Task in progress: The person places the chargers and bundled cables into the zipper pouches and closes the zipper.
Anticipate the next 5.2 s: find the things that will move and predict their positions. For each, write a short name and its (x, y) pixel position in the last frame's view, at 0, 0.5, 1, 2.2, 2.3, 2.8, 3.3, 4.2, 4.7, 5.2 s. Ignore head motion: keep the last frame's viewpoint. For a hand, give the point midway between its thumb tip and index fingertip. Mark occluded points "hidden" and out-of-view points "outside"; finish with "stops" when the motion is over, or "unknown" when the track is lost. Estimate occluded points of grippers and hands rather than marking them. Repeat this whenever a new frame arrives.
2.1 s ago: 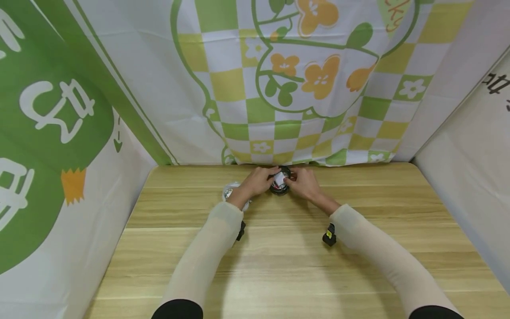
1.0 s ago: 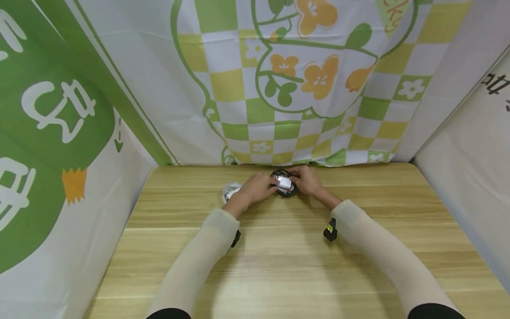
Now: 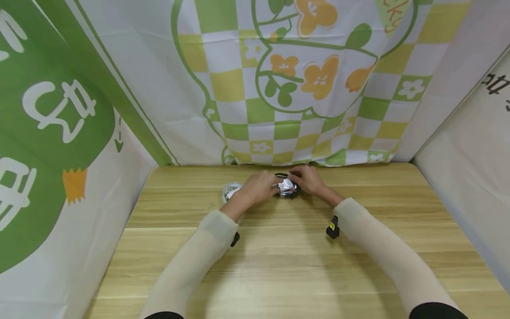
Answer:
right hand: (281, 173) (292, 173) (294, 184) (287, 197) (286, 197) (286, 198) (288, 197) (297, 186) (295, 184) (293, 191)

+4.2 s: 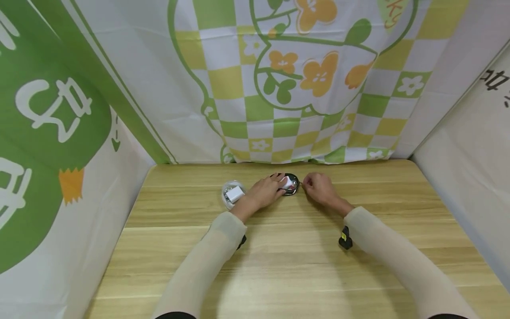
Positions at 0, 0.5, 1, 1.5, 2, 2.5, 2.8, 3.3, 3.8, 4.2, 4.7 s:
right hand: (296, 184) (294, 182) (293, 189) (289, 195) (289, 194) (289, 186) (288, 182) (287, 184) (289, 188) (288, 191) (288, 193)

